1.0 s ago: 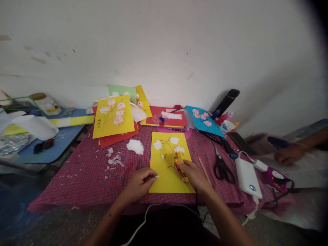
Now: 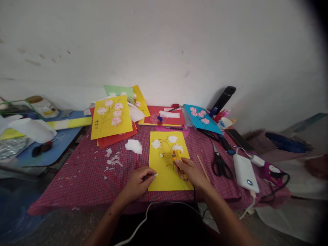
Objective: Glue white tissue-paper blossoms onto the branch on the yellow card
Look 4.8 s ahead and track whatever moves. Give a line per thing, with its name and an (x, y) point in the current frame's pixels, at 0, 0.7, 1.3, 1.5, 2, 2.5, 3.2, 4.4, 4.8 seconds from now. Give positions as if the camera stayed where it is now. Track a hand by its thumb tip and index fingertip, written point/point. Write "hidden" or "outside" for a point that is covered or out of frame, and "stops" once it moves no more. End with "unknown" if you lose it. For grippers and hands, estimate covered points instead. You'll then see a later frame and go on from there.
yellow hot glue gun: (176, 160) (177, 159) (176, 160) (176, 160) (175, 161) (173, 161) (172, 161) (178, 161) (184, 158)
right hand: (176, 159)/(177, 169) (175, 159)/(177, 169) (175, 161)/(178, 170) (175, 162)/(178, 171) (173, 163)/(177, 173) (171, 165)/(175, 174) (170, 165)/(173, 174) (177, 162)/(177, 171) (184, 162)/(180, 168)

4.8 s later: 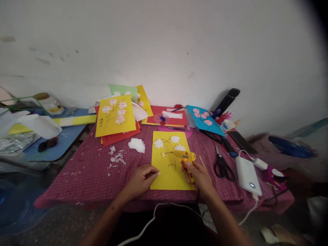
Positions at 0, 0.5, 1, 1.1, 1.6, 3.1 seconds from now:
yellow hot glue gun: (187, 158) (198, 160) stops
small rolled white tissue petal: (159, 174) (167, 152) hidden hidden hidden (166, 153)
left hand: (156, 173)/(159, 174) (167, 152)/(168, 155) (165, 152)/(166, 155) (165, 152)/(166, 155) (166, 152)/(165, 154) (161, 152)/(167, 154)
right hand: (187, 162)/(183, 167) (198, 166)/(190, 165) stops

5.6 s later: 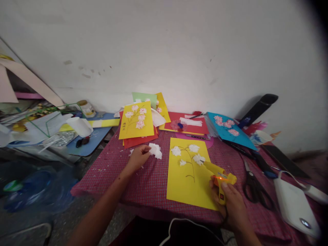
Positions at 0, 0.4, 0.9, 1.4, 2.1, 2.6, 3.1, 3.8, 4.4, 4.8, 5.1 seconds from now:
yellow hot glue gun: (221, 176) (222, 177) (222, 177) (221, 177) (242, 174) (223, 160) (224, 163) stops
white tissue piece: hidden (150, 149) (152, 152) (152, 154) (152, 154) (151, 154) (151, 155) (174, 174) (179, 182) (179, 185) (182, 185)
left hand: (151, 153)/(152, 151) (150, 150)/(151, 153) (153, 153)/(152, 155) (153, 153)/(154, 153) (153, 155)/(151, 158) (153, 156)/(150, 158) (153, 157)/(150, 159) (175, 175)/(171, 177) (177, 180)/(176, 184) (177, 180)/(176, 184) (173, 175)/(172, 180)
right hand: (219, 182)/(213, 179) (219, 183)/(213, 180) (219, 182)/(213, 179) (219, 182)/(212, 180) (238, 176)/(234, 183) (221, 163)/(219, 163) (228, 166)/(223, 167) (187, 183)/(186, 181) (184, 184)/(185, 187) (181, 184)/(183, 189) (184, 182)/(183, 189)

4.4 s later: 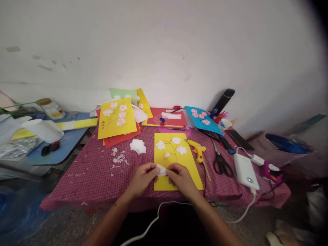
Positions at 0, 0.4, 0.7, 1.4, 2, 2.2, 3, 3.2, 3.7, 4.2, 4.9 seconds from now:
thin wooden stick: (207, 170) (207, 170) (207, 170) (207, 170) (207, 170) (208, 166) (210, 169) (195, 173) (183, 169) stops
white tissue piece: (162, 170) (162, 172) (165, 173) (165, 177) (172, 177) (172, 176) (170, 170) (168, 165) (167, 163) (166, 166) (167, 166)
thin white tissue square: hidden hidden (157, 167) (143, 167) stops
left hand: (160, 169)/(159, 172) (160, 168)/(160, 172) (156, 165)/(156, 169) (163, 179)/(164, 171) (171, 178)/(169, 179) (171, 176)/(169, 178) (169, 170)/(167, 172) (167, 165)/(165, 166) stops
right hand: (167, 171)/(168, 174) (164, 171)/(166, 175) (166, 169)/(167, 176) (167, 175)/(166, 179) (210, 167)/(208, 170) (206, 166)/(207, 170) (208, 178)/(202, 170) (194, 177)/(191, 175) (187, 175)/(182, 171) (188, 172)/(182, 169) (189, 170)/(184, 169)

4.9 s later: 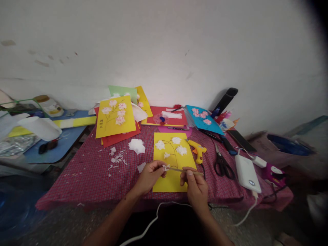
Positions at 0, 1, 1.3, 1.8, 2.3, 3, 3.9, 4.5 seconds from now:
thin wooden stick: (184, 171) (183, 172) (182, 172) (183, 174) (181, 174) (182, 173) (184, 176) (189, 177)
white tissue piece: (166, 167) (167, 174) (167, 175) (167, 178) (168, 180) (168, 178) (169, 180) (168, 182)
left hand: (165, 168)/(166, 167) (169, 176)/(170, 171) (168, 177)/(170, 172) (170, 180)/(171, 176) (170, 185)/(174, 177) (170, 180)/(175, 175) (169, 181)/(174, 176) (168, 183)/(173, 181)
right hand: (189, 172)/(184, 170) (184, 170)/(180, 170) (182, 172)/(180, 174) (181, 178)/(178, 181) (180, 174)/(178, 173) (178, 174)/(178, 177) (179, 176)/(179, 179) (188, 175)/(185, 178)

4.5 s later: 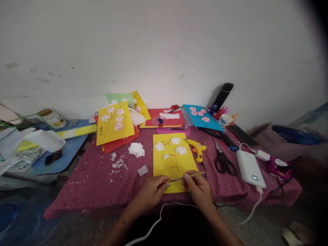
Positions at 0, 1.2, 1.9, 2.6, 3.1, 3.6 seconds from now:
thin wooden stick: (184, 177) (197, 165) (179, 159) (173, 159) stops
white tissue piece: (168, 183) (170, 160) (169, 164) (166, 158) stops
left hand: (168, 185)/(173, 182) (169, 161)/(170, 158) (159, 165)/(164, 163) (159, 169)/(164, 168) stops
right hand: (186, 175)/(184, 178) (191, 164)/(187, 167) (173, 163)/(173, 166) (171, 159)/(172, 163) stops

